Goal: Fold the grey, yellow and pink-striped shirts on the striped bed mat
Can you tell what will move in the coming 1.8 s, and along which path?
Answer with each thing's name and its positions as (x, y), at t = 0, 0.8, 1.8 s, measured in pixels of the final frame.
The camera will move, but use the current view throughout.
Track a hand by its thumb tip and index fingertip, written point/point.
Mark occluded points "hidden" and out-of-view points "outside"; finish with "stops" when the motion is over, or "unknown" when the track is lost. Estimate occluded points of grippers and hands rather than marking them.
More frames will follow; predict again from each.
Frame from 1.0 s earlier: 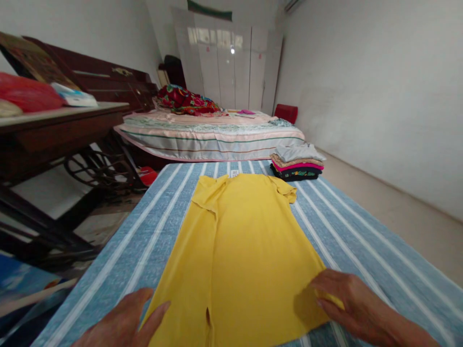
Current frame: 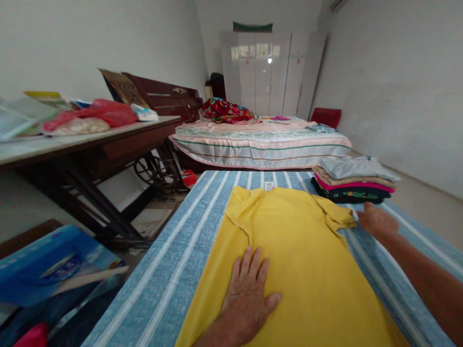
yellow T-shirt: (285, 262) (291, 270) (288, 281)
left hand: (281, 296)/(269, 261) (283, 297)/(270, 262) (263, 318)/(253, 283)
right hand: (359, 206)/(360, 211) (316, 234)/(316, 235) (292, 263)/(292, 247)

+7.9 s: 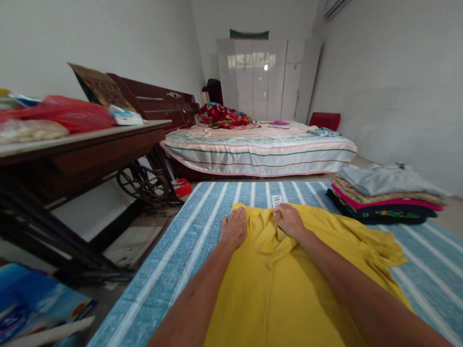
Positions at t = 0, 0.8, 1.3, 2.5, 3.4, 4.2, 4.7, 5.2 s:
yellow T-shirt: (297, 289) (299, 290) (296, 292) (295, 304) (296, 299) (297, 301) (300, 300) (301, 311)
left hand: (244, 221)/(246, 211) (246, 221)/(245, 212) (239, 211)/(242, 211) (254, 213)/(248, 208) (244, 213)/(248, 210) (255, 215)/(247, 207) (254, 215)/(251, 209) (258, 217)/(255, 212)
right hand: (276, 215)/(274, 216) (283, 217)/(283, 220) (282, 218)/(282, 219) (289, 216)/(287, 215) (288, 213)/(289, 211) (294, 220)/(290, 219) (291, 243)/(289, 236) (308, 264)/(300, 264)

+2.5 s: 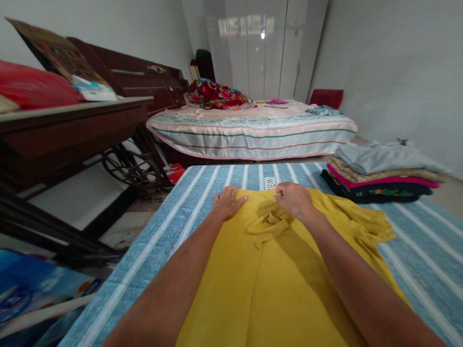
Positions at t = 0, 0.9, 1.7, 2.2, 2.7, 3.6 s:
yellow T-shirt: (282, 280) (283, 276) (284, 277) (286, 276) (287, 285) (305, 342)
left hand: (244, 196)/(239, 192) (234, 197)/(239, 193) (245, 198)/(238, 190) (244, 199)/(242, 192) (248, 200)/(246, 195) (244, 259)/(240, 242)
right hand: (278, 198)/(277, 197) (277, 195)/(278, 193) (284, 202)/(280, 201) (280, 225)/(278, 218) (296, 244)/(288, 244) (296, 295)/(287, 282)

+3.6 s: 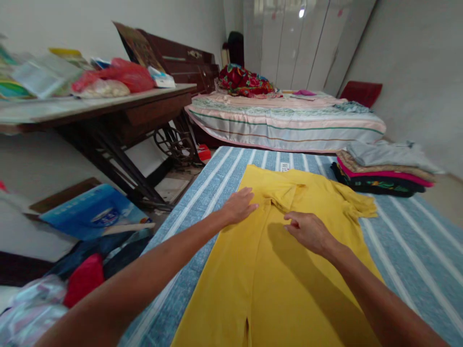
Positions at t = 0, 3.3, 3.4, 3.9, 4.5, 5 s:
left hand: (257, 205)/(254, 198) (252, 304)/(258, 273) (252, 305)/(257, 274) (263, 287)/(258, 253) (260, 218)/(260, 210) (269, 201)/(270, 199)

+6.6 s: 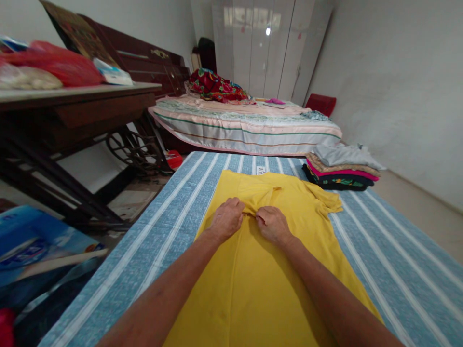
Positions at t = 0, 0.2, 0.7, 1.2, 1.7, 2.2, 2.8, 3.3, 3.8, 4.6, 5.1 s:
yellow T-shirt: (266, 254) (267, 254) (265, 253) (262, 247) (263, 244) (262, 242) (262, 240) (261, 239) (261, 236) stops
left hand: (240, 214)/(243, 215) (241, 213)/(243, 217) (245, 214)/(241, 216) (250, 213)/(246, 211) (248, 215)/(253, 214) (249, 217)/(255, 220) (256, 219)/(260, 220) (254, 222)/(256, 226) (254, 221)/(258, 220) (239, 215)/(242, 217) (237, 214)/(237, 218)
right hand: (260, 217)/(257, 221) (259, 217)/(256, 220) (257, 214)/(258, 217) (278, 188)/(275, 188) (281, 189)/(278, 190) unknown

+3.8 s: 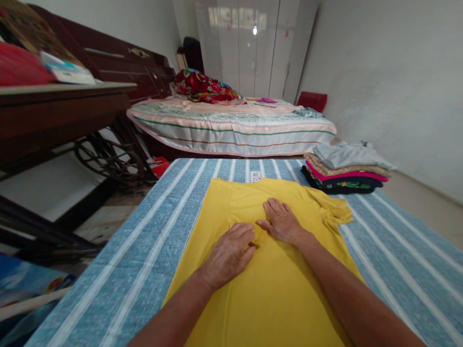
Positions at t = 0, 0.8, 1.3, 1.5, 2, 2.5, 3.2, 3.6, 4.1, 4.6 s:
yellow T-shirt: (262, 264) (264, 261) (263, 262) (263, 262) (263, 261) (263, 262) (264, 264) (264, 261) (262, 254) (259, 252)
left hand: (252, 248)/(257, 246) (234, 240)/(237, 243) (230, 238)/(231, 244) (228, 240)/(230, 245) (236, 237)/(231, 241) (233, 240)/(238, 235) (235, 242)/(240, 246) (238, 231)/(240, 233) (245, 210)/(243, 205) (256, 201)/(249, 191)
right hand: (260, 221)/(265, 204) (248, 241)/(247, 216) (248, 241)/(247, 217) (248, 243)/(247, 217) (248, 242)/(247, 217) (249, 246)/(247, 218) (251, 244)/(247, 218) (247, 234)/(250, 210) (247, 235)/(254, 210) (246, 236)/(255, 205)

